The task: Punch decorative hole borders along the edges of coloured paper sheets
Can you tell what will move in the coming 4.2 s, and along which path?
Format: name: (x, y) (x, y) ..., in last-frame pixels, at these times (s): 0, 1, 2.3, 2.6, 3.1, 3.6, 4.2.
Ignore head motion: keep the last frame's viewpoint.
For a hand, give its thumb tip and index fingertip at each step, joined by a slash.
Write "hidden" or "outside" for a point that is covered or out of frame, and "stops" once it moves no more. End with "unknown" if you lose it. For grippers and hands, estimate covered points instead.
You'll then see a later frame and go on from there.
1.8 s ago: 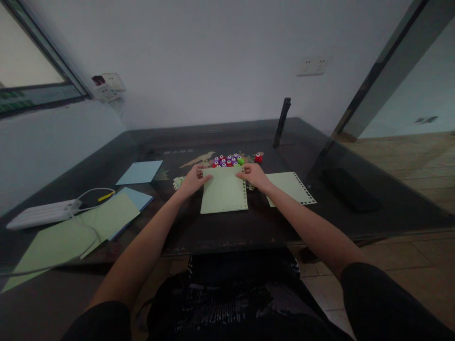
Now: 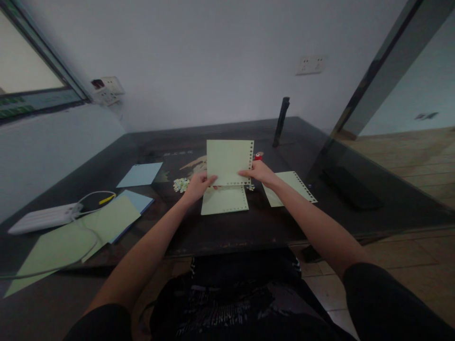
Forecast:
light green paper sheet: (230, 163) (264, 143) (265, 143) (262, 142) (260, 145) stops
small purple craft punch: (225, 169) (225, 169) (245, 176) (246, 172) stops
left hand: (216, 177)/(216, 183) (222, 170)/(222, 166) (247, 173)/(243, 169) (250, 175)/(246, 171) stops
right hand: (239, 174)/(238, 172) (265, 157)/(265, 157) (266, 160)/(267, 159) (264, 161)/(264, 159) stops

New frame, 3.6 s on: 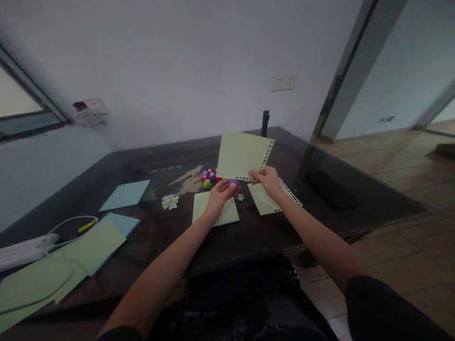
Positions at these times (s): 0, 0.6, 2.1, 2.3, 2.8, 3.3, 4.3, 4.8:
light green paper sheet: (245, 156) (243, 157) (239, 160) (239, 162) (239, 166) stops
right hand: (248, 172)/(248, 170) (248, 172)/(248, 172) (244, 177)/(246, 176) stops

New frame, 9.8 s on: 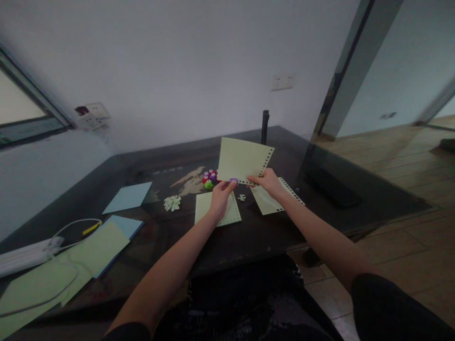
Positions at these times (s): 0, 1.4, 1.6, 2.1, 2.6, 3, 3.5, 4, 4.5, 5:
light green paper sheet: (245, 161) (248, 157) (247, 157) (246, 157) (246, 158) (249, 152) (289, 139) (283, 153) (281, 153) (266, 166)
small purple craft punch: (234, 181) (239, 194) (236, 190) (238, 192) (236, 189) (236, 186) (246, 174) (250, 171) (251, 173) hidden
left hand: (236, 182)/(236, 182) (239, 185)/(244, 187) (234, 183)/(240, 183) (245, 196)/(243, 186) (243, 193)/(242, 189) (242, 189)/(241, 183) (250, 177)/(248, 172) (252, 174)/(251, 169) (251, 173)/(252, 168) (242, 173)/(245, 177)
right hand: (246, 178)/(247, 176) (249, 174)/(250, 172) (249, 174)/(249, 172) (248, 175)/(248, 172) (248, 175)/(249, 173) (254, 165)/(253, 168) (284, 157)/(284, 157) (284, 168)/(284, 168) (284, 168)/(284, 168) (274, 178)/(272, 176)

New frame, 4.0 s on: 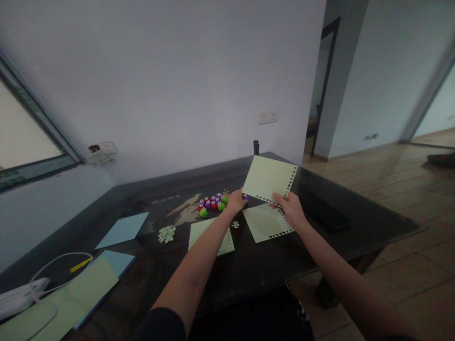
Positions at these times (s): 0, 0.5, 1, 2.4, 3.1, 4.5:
light green paper sheet: (269, 180) (268, 180) (256, 192) (268, 219) stops
left hand: (246, 200)/(245, 194) (245, 198)/(246, 194) (234, 201)/(238, 204) (254, 231)/(253, 229) (254, 233)/(257, 232) (207, 234)/(204, 220)
right hand: (272, 194)/(272, 194) (272, 194)/(272, 194) (263, 204)/(263, 202) (279, 212)/(276, 205) (284, 213)/(278, 212) (221, 224)/(222, 216)

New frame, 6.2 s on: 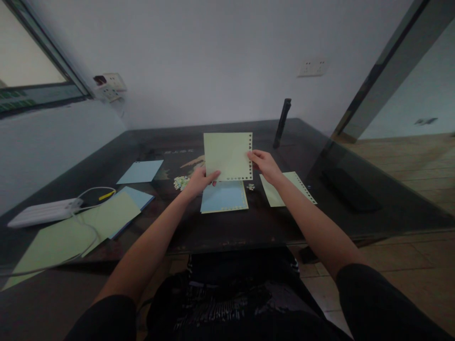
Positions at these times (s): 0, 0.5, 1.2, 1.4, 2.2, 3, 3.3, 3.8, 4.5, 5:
light green paper sheet: (228, 157) (225, 156) (196, 148) (195, 149) (202, 151) (204, 152) (204, 152) (217, 159) (218, 156) (223, 147)
small purple craft punch: hidden hidden (236, 157) (236, 157) (236, 157) (235, 158) (238, 150) (233, 174) (237, 178) (249, 165)
left hand: (219, 173)/(213, 183) (222, 177)/(222, 182) (207, 165)/(208, 162) (209, 165)/(209, 163) (214, 168)/(215, 167) (215, 169)/(216, 167) (215, 169)/(217, 167) (226, 174)/(226, 165) (230, 174)/(227, 164) (235, 167)/(234, 162)
right hand: (245, 154)/(246, 159) (240, 163)/(240, 162) (249, 153)/(247, 160) (246, 158)/(246, 161) (241, 159)/(241, 157) (234, 160)/(235, 159) (237, 150)/(238, 148) (235, 174)/(235, 171) (235, 174)/(236, 169) (248, 168)/(248, 165)

